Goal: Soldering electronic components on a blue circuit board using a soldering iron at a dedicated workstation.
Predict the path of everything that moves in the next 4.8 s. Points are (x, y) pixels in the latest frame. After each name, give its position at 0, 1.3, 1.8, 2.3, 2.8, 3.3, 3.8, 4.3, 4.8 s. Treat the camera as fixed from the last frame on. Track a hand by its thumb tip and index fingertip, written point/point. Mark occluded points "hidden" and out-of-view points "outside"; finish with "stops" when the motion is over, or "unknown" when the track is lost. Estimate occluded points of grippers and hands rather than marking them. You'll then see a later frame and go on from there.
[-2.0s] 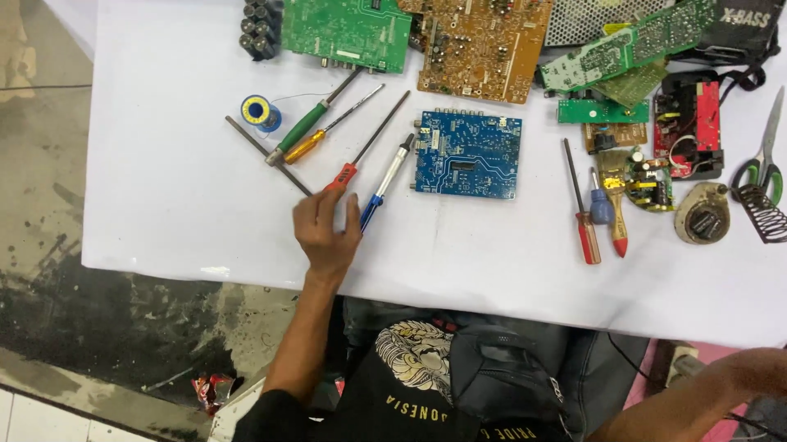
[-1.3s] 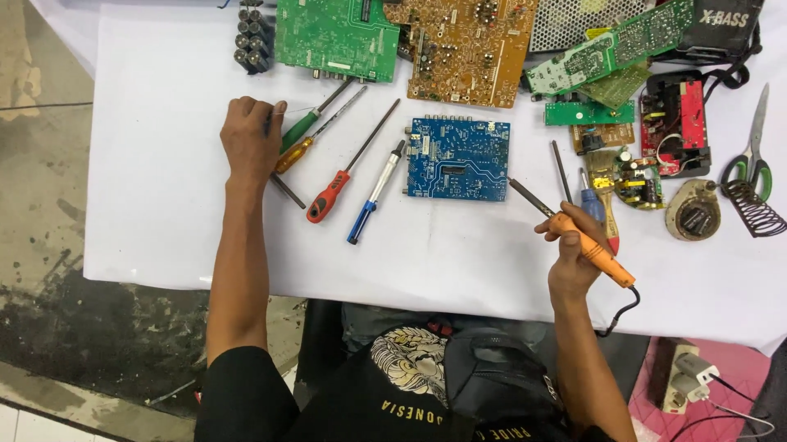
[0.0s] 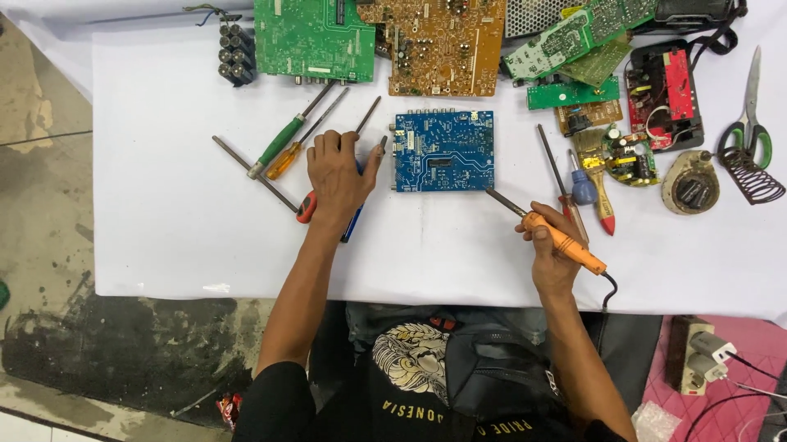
orange soldering iron: (550, 233) (452, 193) (449, 190) (448, 197) (454, 187) (478, 171) (508, 180) (510, 175) (491, 180)
left hand: (378, 147)/(355, 140) (406, 174)/(411, 170) (406, 175)/(411, 170) (407, 176)/(412, 172) (422, 188)/(417, 186) (414, 166)/(418, 162) (424, 162)/(428, 157) (422, 160)/(423, 154) (418, 157)/(419, 149)
right hand: (539, 225)/(531, 203) (433, 179)/(425, 171) (429, 176)/(423, 169) (430, 180)/(423, 173) (428, 172)/(429, 163) (457, 167)/(463, 138) (493, 172)/(494, 155) (497, 166)/(496, 154) (474, 176)/(478, 161)

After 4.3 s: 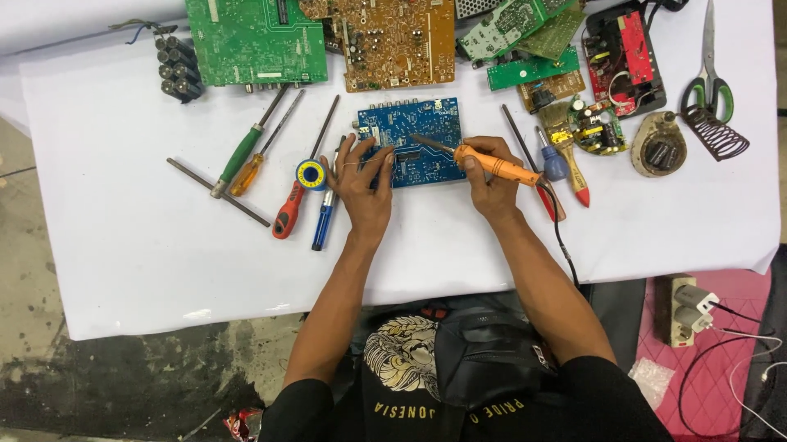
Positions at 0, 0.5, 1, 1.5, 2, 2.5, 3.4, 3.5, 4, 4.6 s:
orange soldering iron: (482, 161) (464, 169) (465, 168) (461, 172) stops
right hand: (468, 154)/(466, 141) (446, 167)/(449, 150) (448, 166)/(450, 151) (441, 167)/(443, 152) stops

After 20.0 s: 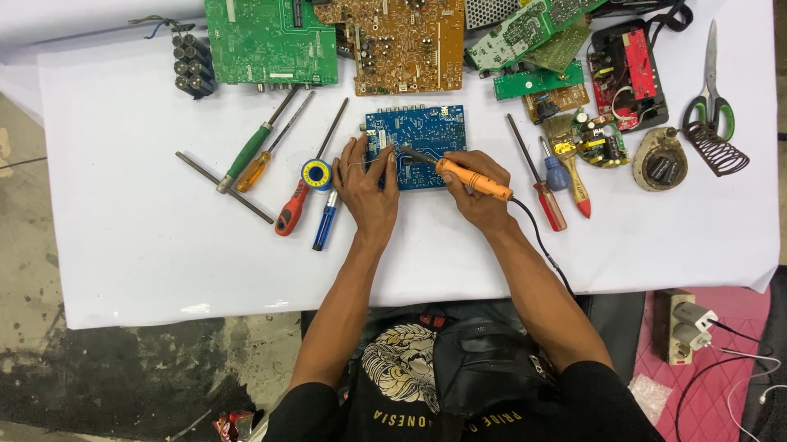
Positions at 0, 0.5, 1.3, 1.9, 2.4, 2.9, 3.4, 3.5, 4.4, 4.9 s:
orange soldering iron: (460, 173) (459, 173) (461, 174) (460, 174) (487, 163) (456, 178) (460, 174) (460, 173) (464, 171) (477, 169)
left hand: (392, 157)/(391, 148) (392, 158)/(391, 148) (391, 157)/(391, 148) (392, 158)/(392, 148) (393, 160)/(395, 149) (417, 180)/(423, 176) (424, 183)/(419, 185) (424, 184)/(417, 178) (423, 179)/(422, 176) (425, 181)/(426, 179)
right hand: (444, 169)/(445, 155) (443, 169)/(444, 155) (444, 170)/(445, 156) (443, 171)/(445, 156) (470, 162)/(473, 136) (428, 177)/(436, 159) (428, 176)/(439, 156) (430, 175)/(439, 155) (433, 175)/(443, 151) (448, 173)/(453, 145)

